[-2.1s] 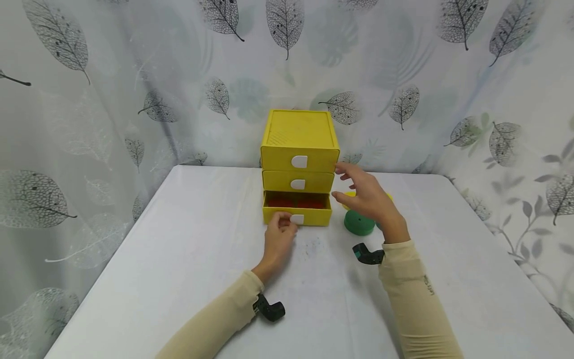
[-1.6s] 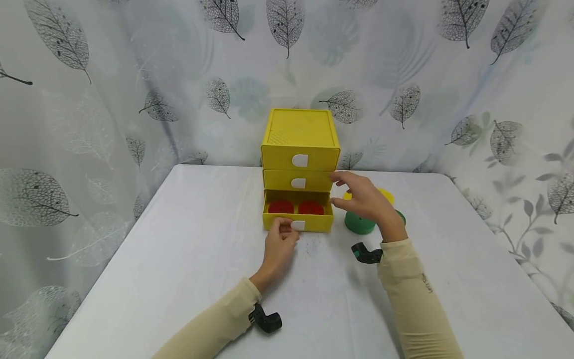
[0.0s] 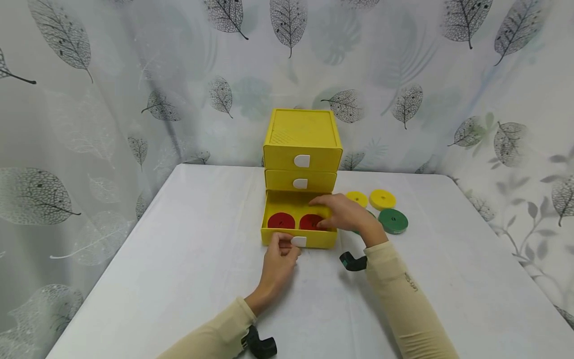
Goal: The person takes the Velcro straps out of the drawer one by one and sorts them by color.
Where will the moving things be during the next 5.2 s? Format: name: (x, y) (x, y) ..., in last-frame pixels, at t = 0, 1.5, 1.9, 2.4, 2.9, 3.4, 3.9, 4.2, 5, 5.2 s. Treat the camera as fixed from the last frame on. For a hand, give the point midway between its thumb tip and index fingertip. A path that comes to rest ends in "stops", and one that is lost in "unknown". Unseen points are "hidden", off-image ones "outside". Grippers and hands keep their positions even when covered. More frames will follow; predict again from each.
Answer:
red Velcro strap roll: (312, 222) (307, 219) (308, 218) (315, 208) (318, 206) (320, 206) (321, 205) (327, 204) (333, 204) (335, 205)
right hand: (316, 216) (312, 224) (312, 223) (315, 214) (317, 210) (320, 208) (320, 208) (324, 206) (330, 205) (332, 205)

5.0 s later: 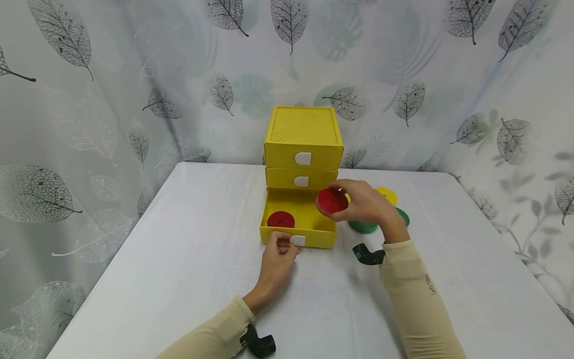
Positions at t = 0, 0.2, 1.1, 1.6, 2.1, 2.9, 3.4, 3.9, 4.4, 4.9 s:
red Velcro strap roll: (332, 202) (332, 204) (342, 208) (349, 212) (352, 215) (358, 222) (360, 226) (364, 230) (366, 236) (365, 240)
right hand: (331, 203) (333, 203) (341, 210) (348, 213) (351, 215) (358, 224) (361, 229) (365, 233) (367, 240) (367, 245)

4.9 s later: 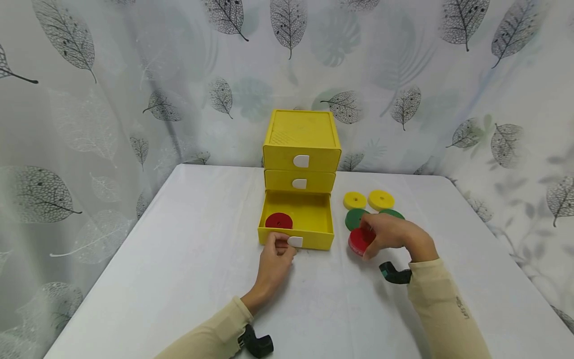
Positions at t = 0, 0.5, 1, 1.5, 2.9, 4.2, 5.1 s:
right hand: (365, 246) (364, 249) (364, 250) (363, 253) (343, 214) (312, 211) (303, 215)

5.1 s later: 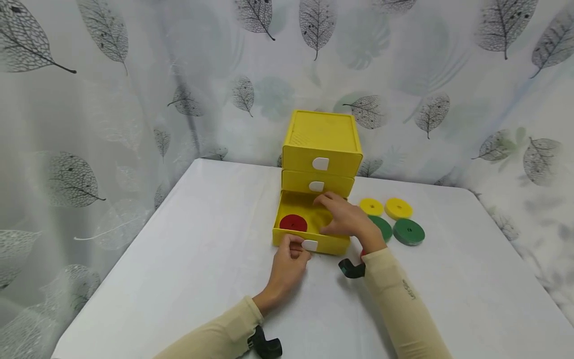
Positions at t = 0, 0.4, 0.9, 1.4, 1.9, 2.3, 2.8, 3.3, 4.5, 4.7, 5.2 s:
red Velcro strap roll: (293, 223) (293, 223) (293, 223) (292, 224) (296, 220) (299, 218) (307, 214) (311, 212) (317, 213) (318, 213) (322, 214)
right hand: (320, 219) (311, 220) (300, 223) (298, 224) (301, 222) (303, 220) (311, 216) (315, 214) (323, 214) (323, 215) (327, 216)

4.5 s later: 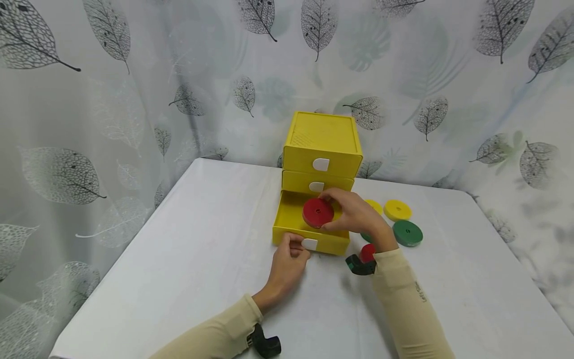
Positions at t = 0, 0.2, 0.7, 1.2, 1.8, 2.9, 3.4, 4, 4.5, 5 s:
red Velcro strap roll: (317, 212) (318, 213) (323, 213) (331, 216) (340, 216) (361, 221) (374, 222) (385, 220) (391, 223) (397, 226)
right hand: (323, 214) (324, 214) (327, 216) (336, 218) (344, 218) (365, 223) (379, 225) (389, 223) (394, 225) (400, 227)

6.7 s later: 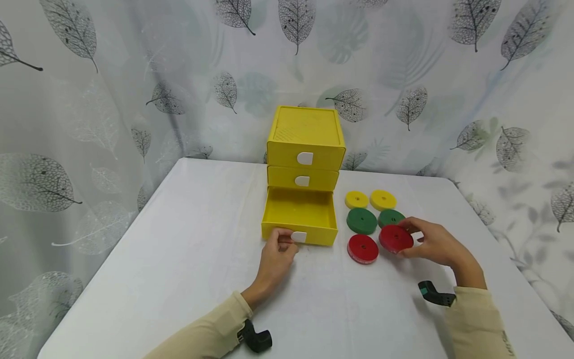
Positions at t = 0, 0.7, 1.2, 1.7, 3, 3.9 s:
yellow drawer with white handle: (300, 218) (300, 217) (299, 217) (298, 215) (299, 208) (300, 202)
left hand: (297, 240) (298, 239) (297, 240) (296, 236) (298, 221) (300, 208)
right hand: (399, 241) (397, 246) (397, 249) (400, 238) (359, 194) (350, 192)

